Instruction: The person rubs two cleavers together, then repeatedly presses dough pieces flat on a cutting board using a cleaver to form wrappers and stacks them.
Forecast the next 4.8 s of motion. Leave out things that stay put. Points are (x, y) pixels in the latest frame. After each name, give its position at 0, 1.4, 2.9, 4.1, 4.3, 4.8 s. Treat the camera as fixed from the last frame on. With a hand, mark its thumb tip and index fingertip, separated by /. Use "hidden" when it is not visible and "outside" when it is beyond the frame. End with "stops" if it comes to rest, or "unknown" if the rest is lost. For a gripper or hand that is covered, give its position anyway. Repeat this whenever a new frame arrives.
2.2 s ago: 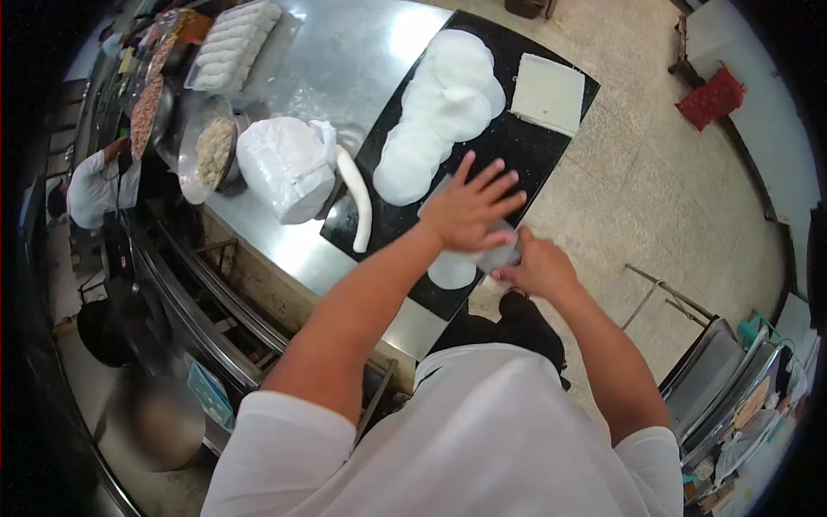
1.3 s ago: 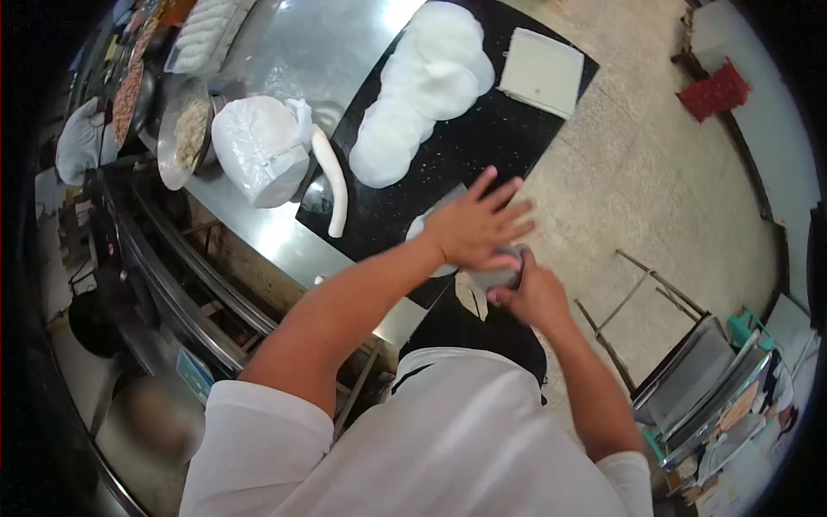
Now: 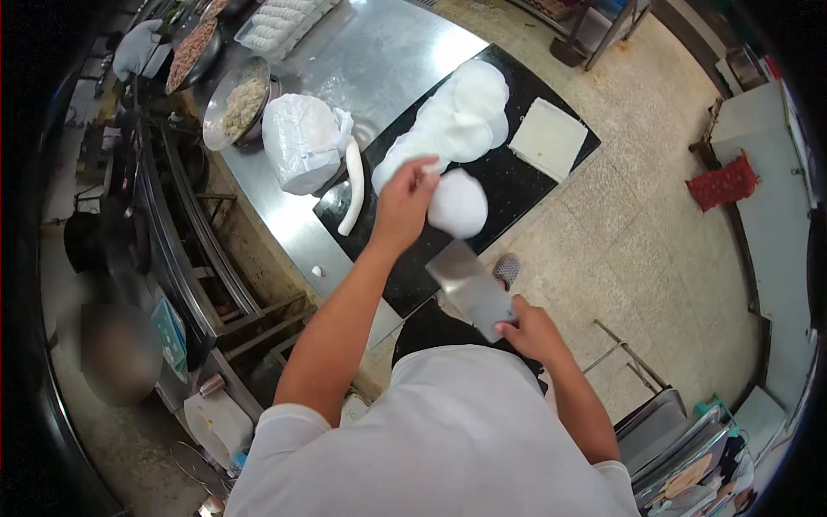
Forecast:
steel cleaver: (470, 290) (424, 290) (445, 274) (461, 262) (460, 298) (451, 301)
round white dough wrapper: (457, 204) (459, 141) stops
left hand: (434, 175)/(434, 160) (366, 258)/(362, 251) (458, 282)/(487, 259) (489, 252)/(509, 218) (475, 315)/(503, 288) (462, 312)/(492, 284)
right hand: (500, 322)/(512, 309) (449, 332)/(456, 331) (450, 302)/(478, 289) (466, 290)/(498, 275) (455, 335)/(486, 314) (451, 327)/(479, 307)

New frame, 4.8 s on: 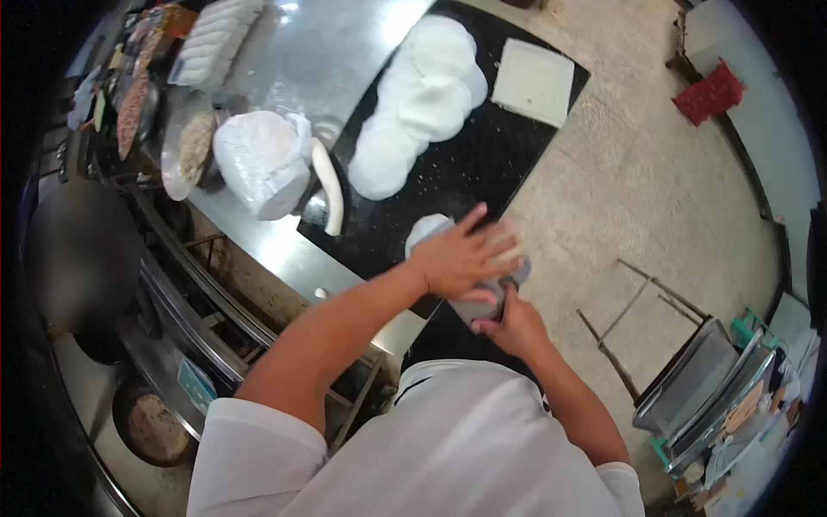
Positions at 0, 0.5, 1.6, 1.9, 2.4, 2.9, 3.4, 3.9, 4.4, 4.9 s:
steel cleaver: (473, 287) (485, 290) (538, 162) (545, 114) (356, 275) (523, 262) (525, 159) (461, 256) (460, 240) (465, 232)
long white dough roll: (332, 186) (332, 186) (332, 186) (332, 184) (343, 208) (337, 205) stops
round white dough wrapper: (430, 240) (430, 240) (412, 126) (423, 125) stops
left hand: (489, 298)/(514, 258) (481, 231)/(463, 208) (388, 143)/(362, 122) (341, 217)/(319, 216) (353, 263)/(339, 261) (446, 286)/(437, 255) (478, 240)/(472, 186) (488, 224)/(498, 174) (473, 241)/(501, 202) (485, 222)/(503, 181)
right hand: (479, 316)/(504, 285) (486, 329)/(514, 311) (578, 212)/(581, 212) (547, 149)/(547, 155) (403, 304)/(408, 299) (549, 323)/(552, 318) (538, 201)/(542, 210) (477, 259)/(490, 248) (468, 271)/(493, 246) (478, 265)/(503, 234)

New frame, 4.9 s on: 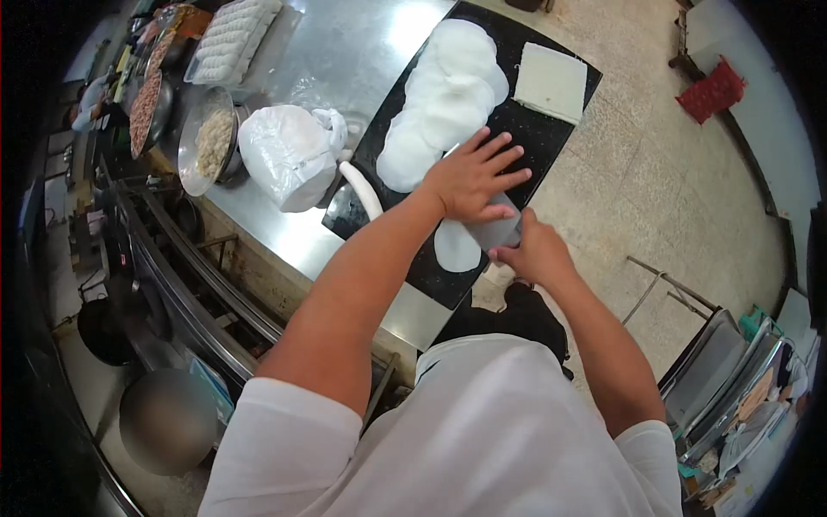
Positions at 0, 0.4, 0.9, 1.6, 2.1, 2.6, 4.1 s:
steel cleaver: (490, 222) (500, 232) (513, 235) (523, 218) (512, 206) (517, 245) (520, 277)
round white dough wrapper: (457, 244) (457, 244) (457, 244) (457, 244) (459, 241) (444, 143) (440, 134)
left hand: (510, 213)/(526, 174) (520, 224)/(535, 185) (536, 223)/(551, 183) (534, 186)/(531, 143) (464, 222)/(457, 207) (414, 135)/(400, 118) (470, 270)/(464, 235)
right hand: (502, 255)/(525, 225) (513, 254)/(538, 227) (521, 263)/(545, 235) (519, 258)/(546, 239) (529, 254)/(546, 235) (559, 275)/(562, 255) (555, 326)/(561, 322)

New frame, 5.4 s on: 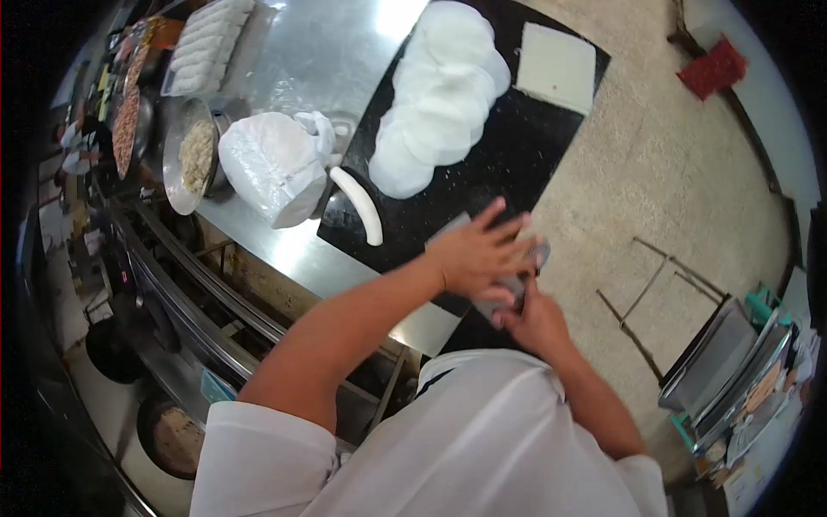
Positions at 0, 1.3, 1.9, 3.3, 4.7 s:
steel cleaver: (481, 274) (500, 259) (493, 295) (514, 252) (494, 291)
round white dough wrapper: hidden (488, 297) (488, 297) (460, 157) (437, 131)
left hand: (505, 297)/(533, 258) (526, 247)/(540, 200) (509, 295)/(530, 251) (418, 144)/(412, 125) (443, 287)/(429, 275)
right hand: (499, 312)/(522, 283) (517, 286)/(536, 253) (502, 316)/(520, 280) (560, 283)/(563, 262) (529, 337)/(538, 330)

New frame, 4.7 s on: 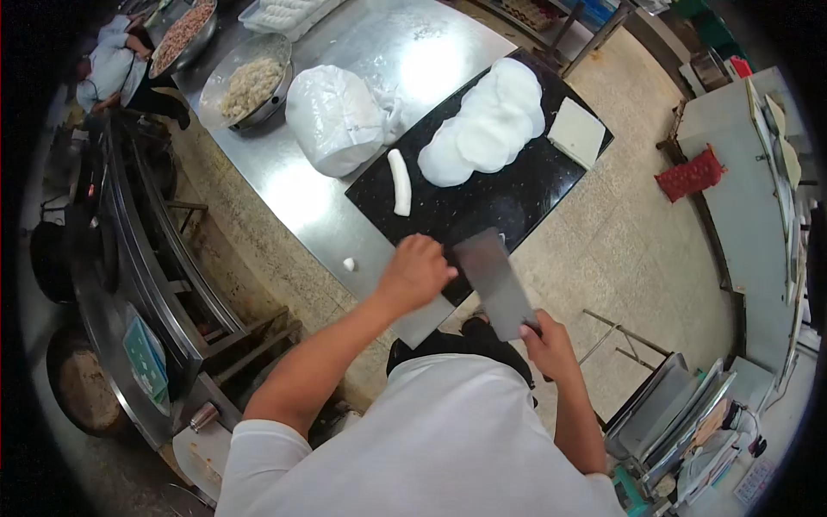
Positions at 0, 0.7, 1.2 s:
steel cleaver: (495, 284) (513, 272) (492, 277)
left hand: (451, 271)/(438, 261) (524, 259)/(537, 222) (510, 280)/(535, 249)
right hand: (520, 328)/(526, 326) (526, 288)/(527, 287) (503, 303)/(512, 284)

